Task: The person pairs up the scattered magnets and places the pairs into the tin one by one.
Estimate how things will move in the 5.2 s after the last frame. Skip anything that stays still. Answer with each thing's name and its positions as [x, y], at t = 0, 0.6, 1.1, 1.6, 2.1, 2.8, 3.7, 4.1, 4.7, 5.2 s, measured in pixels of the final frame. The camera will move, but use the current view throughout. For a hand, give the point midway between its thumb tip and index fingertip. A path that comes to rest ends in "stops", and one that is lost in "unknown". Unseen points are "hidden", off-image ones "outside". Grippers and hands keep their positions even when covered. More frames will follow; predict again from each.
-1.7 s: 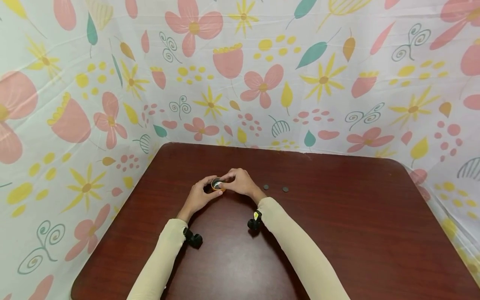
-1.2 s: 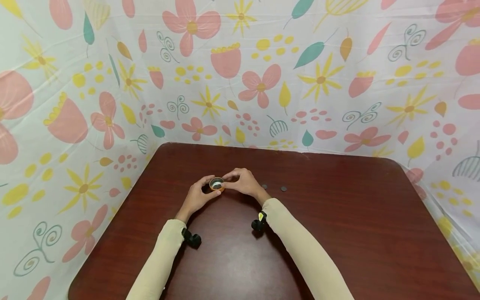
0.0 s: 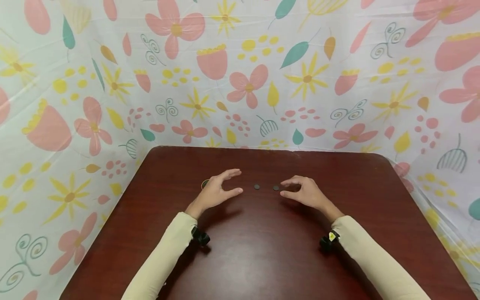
left hand: [249, 181] [261, 185] [266, 186] [265, 187] [266, 188] [271, 189] [273, 189] [273, 188] [249, 183] [223, 185]
right hand: [288, 189] [286, 187] [284, 187] [283, 188] [282, 188] [279, 189] [277, 189] [278, 189] [278, 181] [270, 183]

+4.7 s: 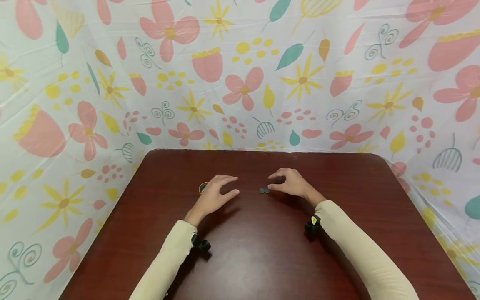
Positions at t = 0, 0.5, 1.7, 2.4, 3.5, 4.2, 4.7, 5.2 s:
small dark round magnet: [262, 191] hidden [261, 190] [262, 188] [265, 185] [247, 180] [221, 179] [207, 181]
small dark round magnet: [266, 191] hidden [263, 190] [263, 188] [266, 185] [248, 180] [222, 179] [209, 180]
left hand: [246, 186] [220, 188] [216, 187] stops
right hand: [276, 183] [268, 185] [268, 192] [270, 188] [272, 187] [254, 182] [229, 182] [215, 181]

